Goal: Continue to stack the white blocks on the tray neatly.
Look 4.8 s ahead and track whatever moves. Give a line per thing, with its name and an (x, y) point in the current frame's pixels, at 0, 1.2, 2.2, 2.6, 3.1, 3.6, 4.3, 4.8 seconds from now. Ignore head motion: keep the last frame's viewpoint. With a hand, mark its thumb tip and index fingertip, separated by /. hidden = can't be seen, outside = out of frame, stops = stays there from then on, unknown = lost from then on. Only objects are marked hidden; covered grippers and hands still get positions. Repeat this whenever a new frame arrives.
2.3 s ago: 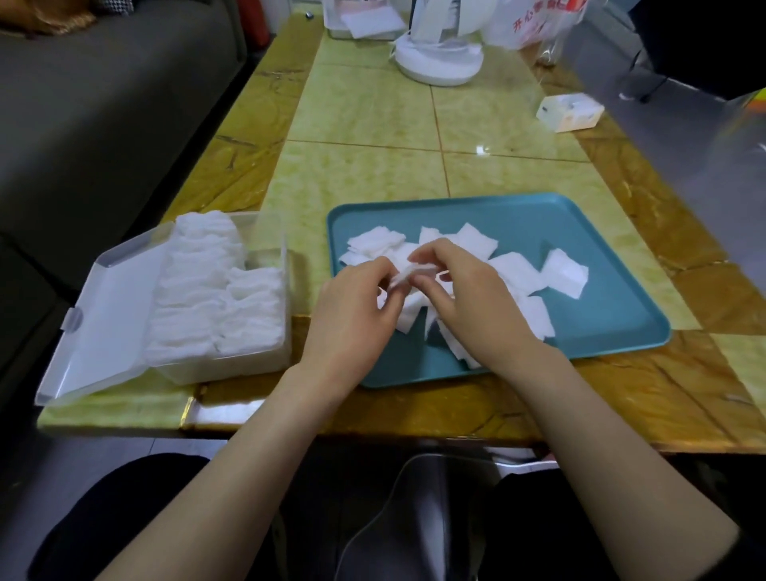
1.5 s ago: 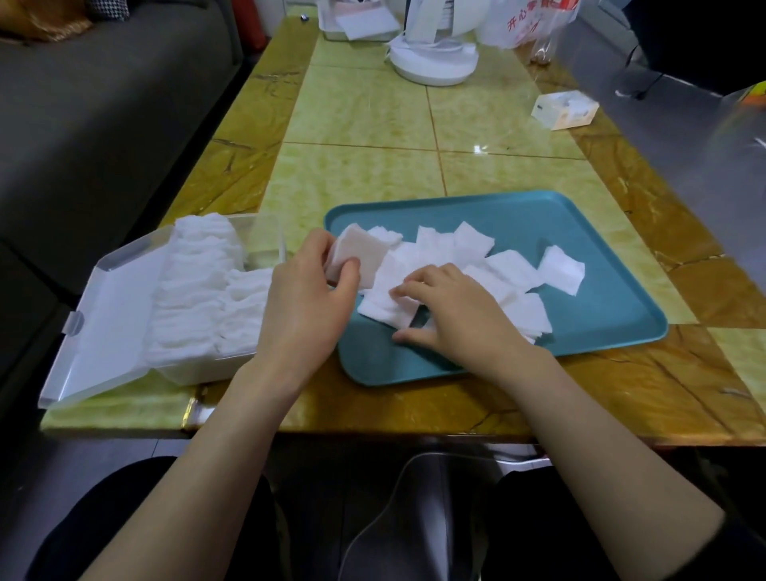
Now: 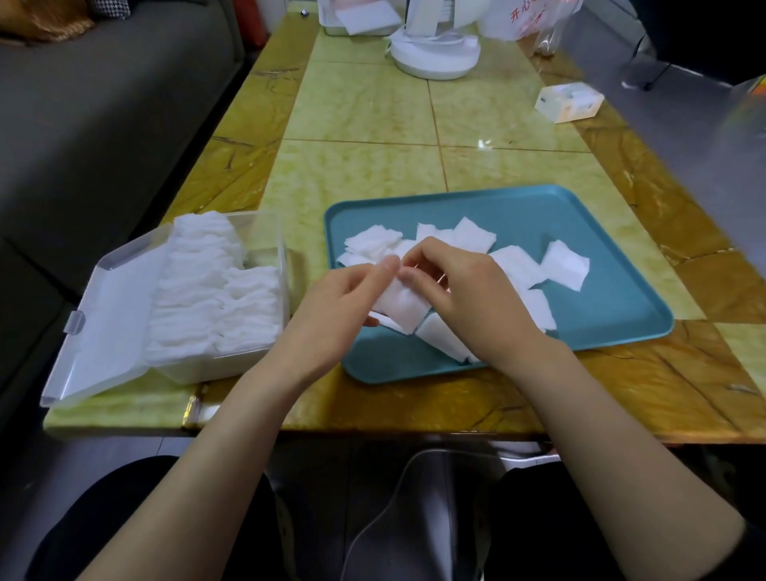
stack of white cotton pads: (400, 300) (380, 275) (385, 283) (380, 280) (373, 278) (414, 297) (400, 284) (397, 285)
white cotton pad: (443, 337) (443, 337) (443, 337) (442, 336) (428, 303) (421, 298) hidden hidden
left hand: (402, 253)/(403, 293) (367, 259)/(376, 280) (404, 274)/(388, 292) (384, 270)/(365, 286) (370, 272)/(359, 290) (402, 280)/(391, 304) (387, 273)/(371, 294) (385, 274)/(363, 299)
right hand: (399, 267)/(403, 272) (399, 264)/(402, 286) (397, 270)/(401, 278) (428, 339)/(427, 296) (413, 288)/(413, 282) (404, 286)/(417, 251) (448, 289)/(460, 261) (467, 271)/(479, 275)

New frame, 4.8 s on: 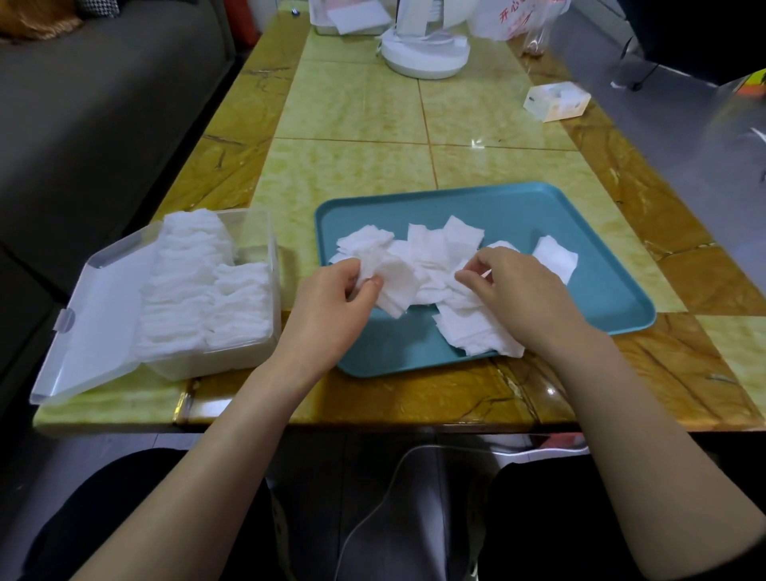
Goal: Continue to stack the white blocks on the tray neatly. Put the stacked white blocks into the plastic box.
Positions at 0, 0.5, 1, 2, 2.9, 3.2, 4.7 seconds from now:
stack of white cotton pads: (387, 280) (385, 279) (417, 305) (414, 323) (334, 234) (240, 211) (240, 264)
white cotton pad: (502, 252) (463, 249) (424, 306) hidden hidden hidden hidden
left hand: (374, 270)/(352, 294) (372, 268)/(355, 290) (402, 277)/(385, 303) (423, 322)/(416, 325) (275, 244)/(265, 215) (270, 266)/(257, 258) (315, 266)/(319, 247)
right hand: (455, 267)/(467, 271) (462, 243)/(460, 243) (412, 280)/(413, 271) (390, 282)/(398, 264) (347, 245)/(353, 234) (249, 227)/(248, 192) (377, 253)/(367, 223)

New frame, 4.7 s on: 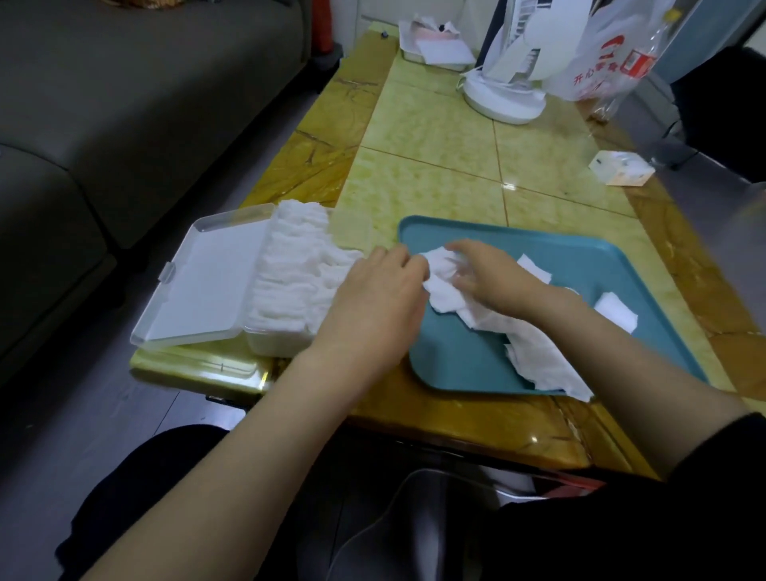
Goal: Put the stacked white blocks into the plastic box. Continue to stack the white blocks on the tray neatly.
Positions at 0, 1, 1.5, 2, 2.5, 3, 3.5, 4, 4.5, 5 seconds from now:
stack of white cotton pads: (443, 264) (472, 297) (442, 274) (423, 261) (433, 267) (444, 264) (451, 283) (466, 286) (443, 266) (438, 259)
white cotton pad: hidden hidden (456, 293) (484, 246) (497, 254) (479, 288) (503, 275) (471, 289) hidden hidden
left hand: (426, 277)/(426, 260) (480, 298)/(466, 292) (436, 273)/(430, 275) (419, 260)/(410, 261) (426, 264)/(408, 281) (454, 262)/(458, 261) (448, 274)/(453, 281) (461, 267)/(454, 294) (429, 251)/(415, 284) (428, 245)/(413, 278)
right hand: (455, 275)/(448, 245) (484, 284)/(477, 284) (447, 293)/(462, 289) (503, 263)/(502, 263) (518, 272)/(512, 272) (499, 267)/(489, 274) (525, 256)/(518, 265) (484, 272)/(481, 277) (456, 309)/(461, 280) (469, 303)/(469, 293)

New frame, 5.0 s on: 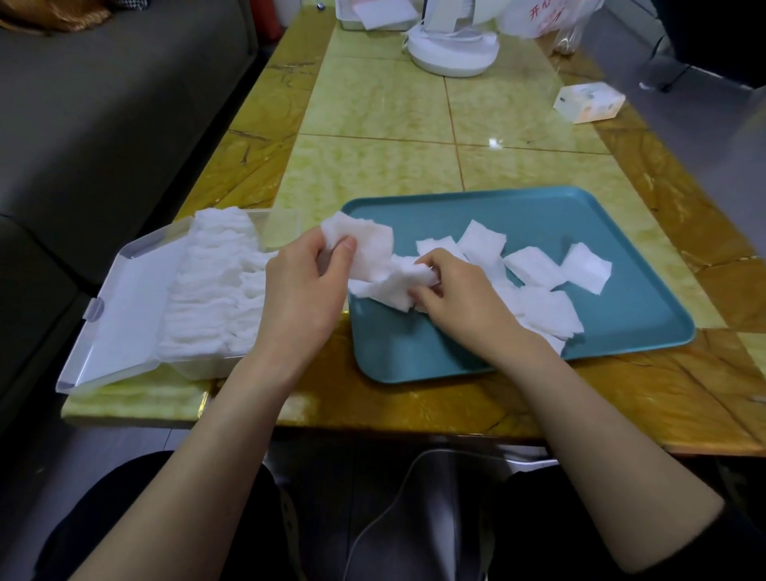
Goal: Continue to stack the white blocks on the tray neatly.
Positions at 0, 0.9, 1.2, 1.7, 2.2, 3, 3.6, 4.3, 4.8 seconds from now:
stack of white cotton pads: (358, 246) (392, 269) (392, 276) (404, 277) (398, 273) (380, 269) (413, 290) (372, 252) (394, 268)
white cotton pad: (401, 281) (462, 222) (417, 242) (409, 279) hidden hidden hidden hidden hidden
white cotton pad: hidden hidden hidden hidden hidden (408, 320) (424, 334) (419, 320) (416, 292)
left hand: (345, 232)/(331, 271) (378, 252)/(379, 275) (390, 251)/(386, 278) (383, 264)/(406, 277) (409, 263)/(386, 281) (389, 259)/(374, 281) (404, 255)/(400, 297) (364, 250)/(351, 281) (386, 265)/(384, 288)
right hand: (416, 283)/(416, 272) (473, 215)/(470, 217) (431, 233)/(422, 234) (413, 262)/(411, 266) (429, 257)/(425, 248) (417, 266)/(415, 274) (417, 273)/(414, 273) (407, 325)/(412, 299) (409, 280)/(408, 271)

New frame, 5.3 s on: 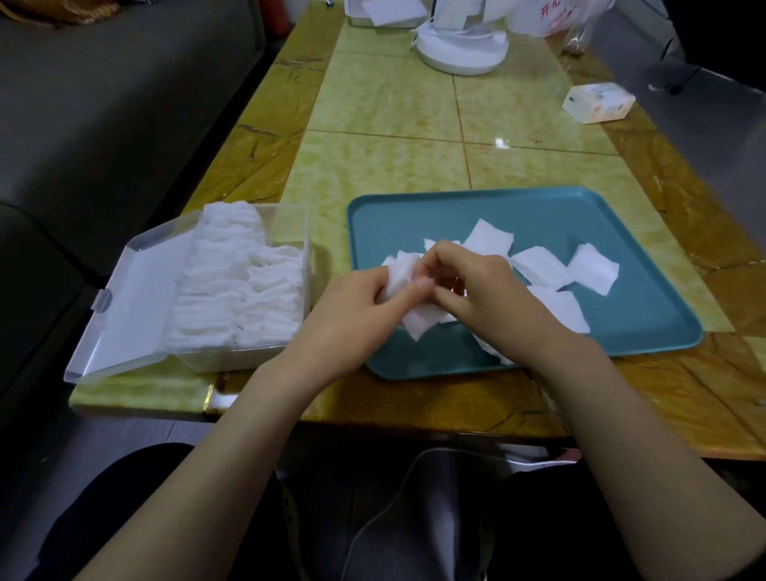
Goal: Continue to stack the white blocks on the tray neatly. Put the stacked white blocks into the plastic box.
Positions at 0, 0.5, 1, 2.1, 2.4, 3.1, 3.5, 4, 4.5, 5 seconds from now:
stack of white cotton pads: (409, 291) (392, 290) (288, 187) hidden hidden (278, 248) stops
stack of white cotton pads: hidden hidden (390, 284) (390, 284) (390, 284) (398, 280) (399, 280) (414, 289) (407, 263) (398, 273)
left hand: (436, 272)/(398, 310) (376, 292)/(380, 275) (294, 242)/(284, 242) (261, 246)/(269, 236) (263, 241)/(271, 233) (374, 298)/(379, 280) (383, 299)/(382, 284) (401, 257)/(391, 241) (398, 246)/(387, 217) (387, 260)/(397, 238)
right hand: (416, 288)/(419, 281) (396, 303)/(373, 246) (309, 189)/(310, 173) (289, 247)/(294, 257) (289, 241)/(280, 260) (396, 292)/(402, 251) (415, 271)/(424, 277) (405, 265)/(409, 275) (414, 240)/(418, 243) (400, 276)/(406, 256)

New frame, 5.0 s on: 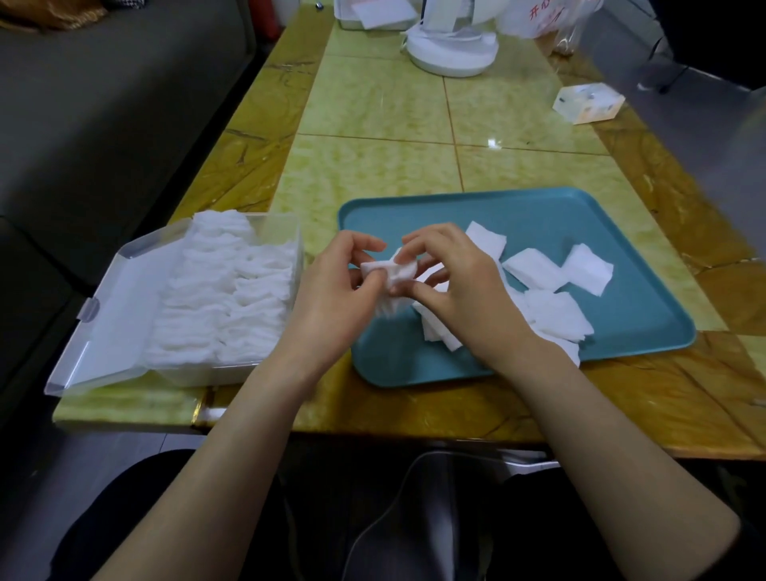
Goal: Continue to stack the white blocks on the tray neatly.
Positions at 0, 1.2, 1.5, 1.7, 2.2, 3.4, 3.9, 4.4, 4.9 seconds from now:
stack of white cotton pads: (389, 279) (403, 277) (399, 272) (397, 266) (385, 269) (395, 275) (376, 259) (391, 266) (383, 263)
white cotton pad: hidden hidden hidden hidden (428, 281) (425, 299) (446, 246) (382, 266) hidden
left hand: (378, 265)/(388, 243) (390, 261)/(407, 264) (421, 272)/(399, 271) (395, 266)/(393, 266) (368, 259)/(364, 270) (378, 262)/(370, 278) (358, 250)/(351, 258) (377, 255)/(376, 264) (376, 249)/(382, 271)
right hand: (391, 281)/(397, 261) (403, 273)/(419, 273) (406, 271)/(408, 267) (399, 273)/(398, 259) (424, 314)/(427, 273) (421, 278)/(421, 290) (461, 227)/(463, 245) (405, 268)/(415, 280) (392, 290)/(398, 295)

